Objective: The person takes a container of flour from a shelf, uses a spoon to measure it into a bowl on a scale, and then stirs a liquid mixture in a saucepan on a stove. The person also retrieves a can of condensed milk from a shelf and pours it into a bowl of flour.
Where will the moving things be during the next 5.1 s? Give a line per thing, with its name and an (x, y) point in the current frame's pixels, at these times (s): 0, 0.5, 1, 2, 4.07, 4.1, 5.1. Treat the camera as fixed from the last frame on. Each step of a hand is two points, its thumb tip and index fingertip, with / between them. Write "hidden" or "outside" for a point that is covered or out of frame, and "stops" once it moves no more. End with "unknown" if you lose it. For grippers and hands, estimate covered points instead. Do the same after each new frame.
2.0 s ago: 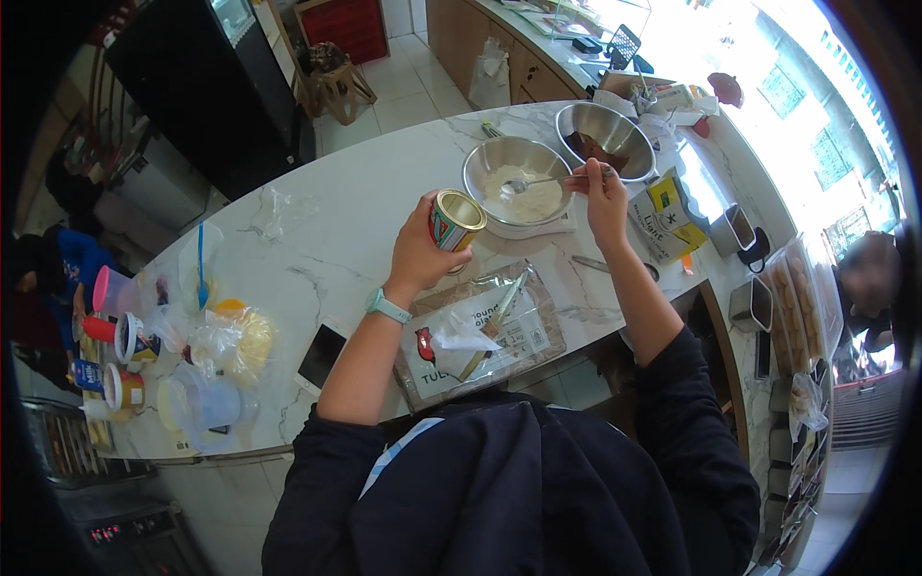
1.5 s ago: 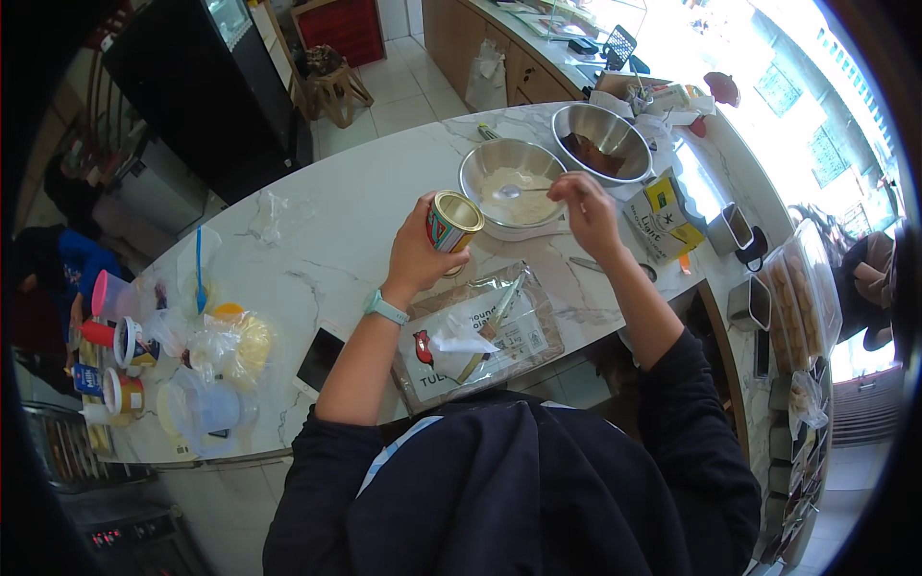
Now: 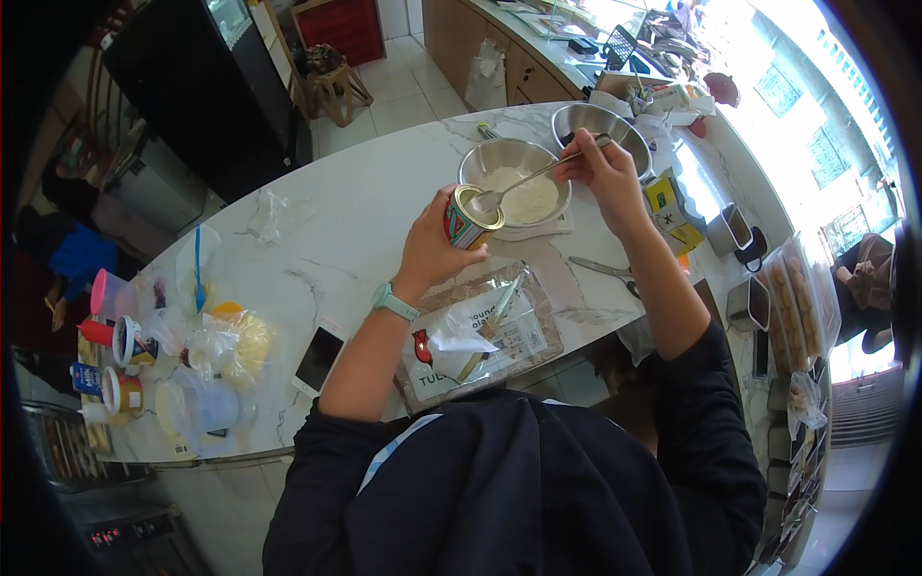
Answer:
small tin can with colorful label: (471, 217) (464, 222) (464, 222) (469, 223) (448, 308) (452, 307) (436, 304)
round gold can lid: hidden hidden hidden hidden (450, 295) (454, 294) (427, 287)
metal measuring spoon: (533, 176) (549, 174) (556, 161) (531, 176) hidden hidden hidden
left hand: (483, 243)/(463, 189) (478, 246)/(455, 191) (476, 247)/(454, 192) (482, 247)/(459, 192) (480, 328)/(445, 264) (482, 329)/(447, 265) (465, 324)/(431, 272)
right hand: (585, 129)/(569, 148) (583, 152)/(574, 157) (608, 136)/(591, 146) (580, 131)/(563, 148) (442, 267)/(453, 258) (446, 267)/(456, 258) (586, 214)/(588, 194)

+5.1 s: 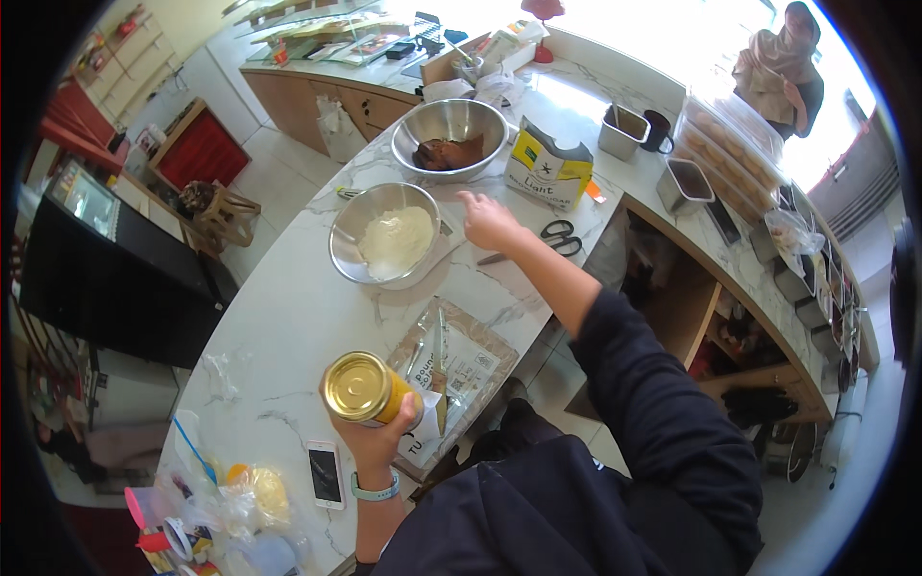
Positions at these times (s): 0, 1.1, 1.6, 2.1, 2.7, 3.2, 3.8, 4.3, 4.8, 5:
small tin can with colorful label: (372, 393) (702, 358) hidden hidden hidden hidden hidden hidden hidden hidden
round gold can lid: (356, 384) (700, 348) hidden hidden hidden hidden hidden hidden hidden hidden
left hand: (406, 396)/(352, 369) (710, 367)/(703, 338) (673, 307)/(679, 298) (666, 402)/(668, 388) (678, 540)/(676, 533) outside outside unknown
right hand: (469, 215)/(460, 194) (752, 442)/(755, 434) (704, 485)/(702, 484) outside unknown

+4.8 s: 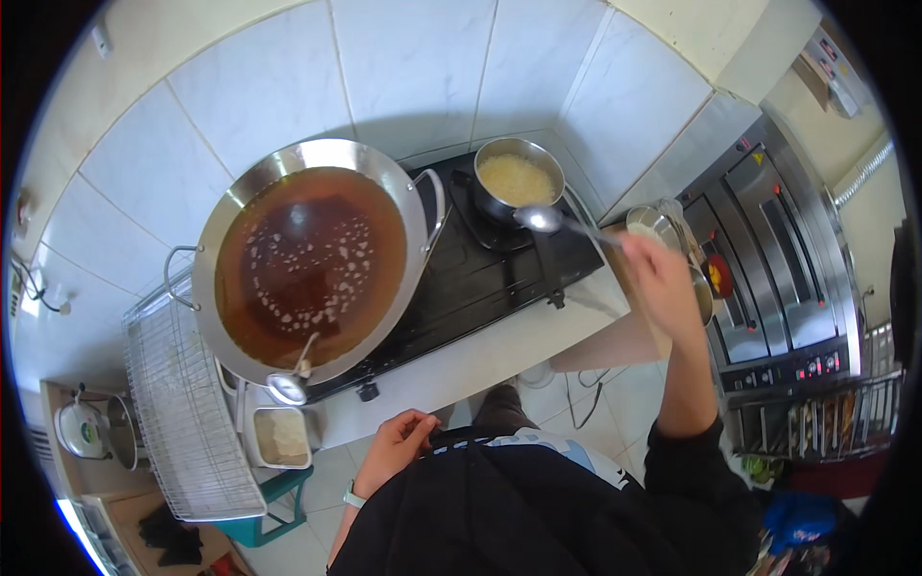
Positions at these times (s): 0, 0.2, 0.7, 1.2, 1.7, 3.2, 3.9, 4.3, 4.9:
long metal stirring spoon: (571, 226) (593, 156) (558, 173) (537, 165) (583, 155) (554, 173) (568, 172) (567, 160) (564, 158)
left hand: (433, 417)/(438, 424) (508, 350)/(509, 349) (543, 286)/(549, 285) (542, 288)/(553, 291) (541, 319)/(536, 332) (481, 368)/(498, 369) (465, 376)/(481, 375) (468, 370)/(483, 368) (453, 379)/(468, 375)
right hand: (626, 244)/(621, 244) (584, 170)/(584, 172) (552, 183)/(550, 184) (539, 179)/(532, 177) (565, 140)/(566, 144) (540, 158)/(540, 160) (549, 148)/(551, 151) stops

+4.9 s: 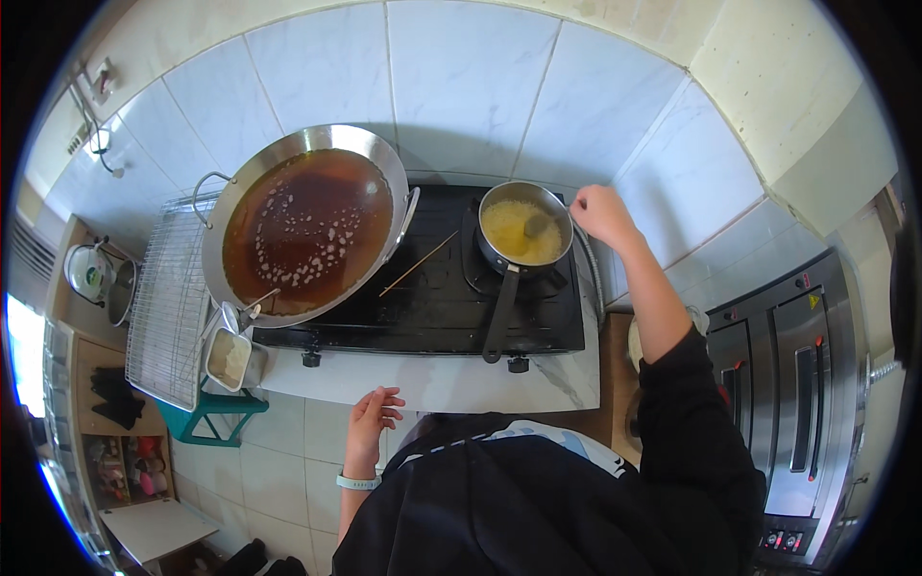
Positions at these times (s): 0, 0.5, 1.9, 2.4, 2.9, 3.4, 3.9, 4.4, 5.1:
long metal stirring spoon: (552, 217) (549, 238) (537, 230) (555, 212) (529, 242) (511, 227) (554, 222) (517, 217) (535, 246)
right hand: (576, 207)/(580, 210) (567, 215)/(571, 220) (563, 215)/(564, 219) (572, 207)/(576, 211) (554, 230)/(555, 230) (537, 230)/(540, 229) (579, 208)/(581, 210) (539, 205)/(541, 208) (557, 236)/(563, 242)

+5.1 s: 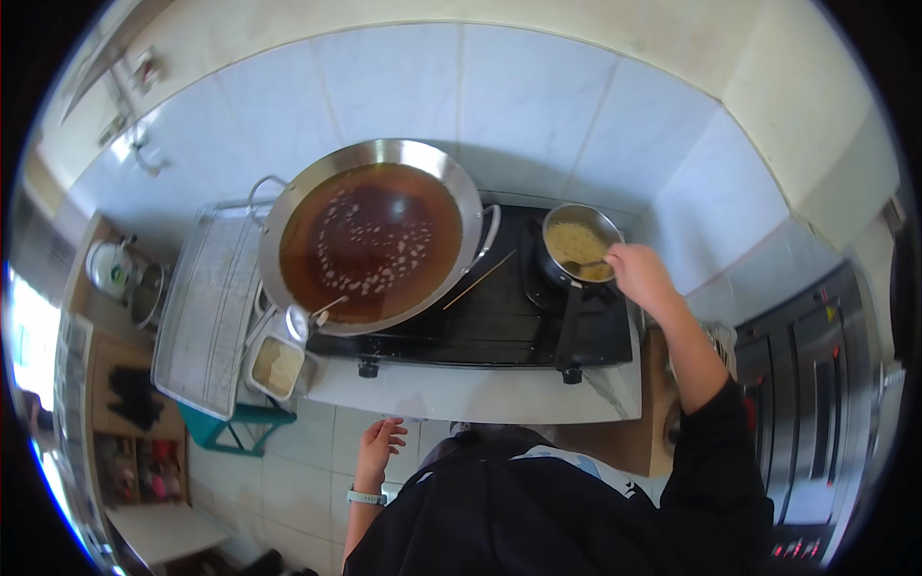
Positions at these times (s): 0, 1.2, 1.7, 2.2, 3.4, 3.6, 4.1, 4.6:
long metal stirring spoon: (591, 264) (616, 459) (597, 564) outside outside outside outside outside
left hand: (391, 415)/(402, 419) (491, 465)/(486, 470) (531, 499)/(524, 491) (532, 534)/(523, 521) outside outside outside outside/(413, 567)
right hand: (611, 254)/(615, 260) (629, 486)/(615, 495) outside outside outside outside outside outside

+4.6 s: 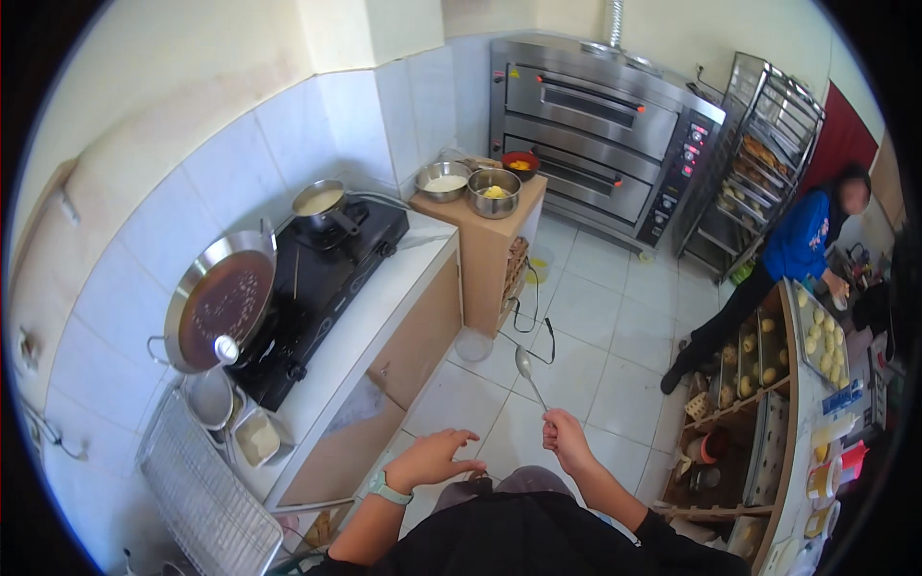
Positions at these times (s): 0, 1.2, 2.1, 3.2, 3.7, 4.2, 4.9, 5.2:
long metal stirring spoon: (534, 383) (631, 488) (543, 284) (316, 197) (329, 211) (316, 199) (321, 196) (335, 175)
left hand: (484, 465)/(474, 438) (798, 560)/(821, 534) (477, 323)/(471, 314) (408, 430)/(392, 439) (414, 396)/(399, 405) (437, 385)/(422, 395) (407, 411)/(392, 414) (403, 412)/(389, 414)
right hand: (548, 412)/(547, 417) (630, 518)/(627, 522) (562, 296)/(561, 303) (318, 189)/(318, 192) (336, 194)/(334, 196) (323, 190)/(324, 188) (337, 183)/(332, 183) (354, 176)/(349, 174)

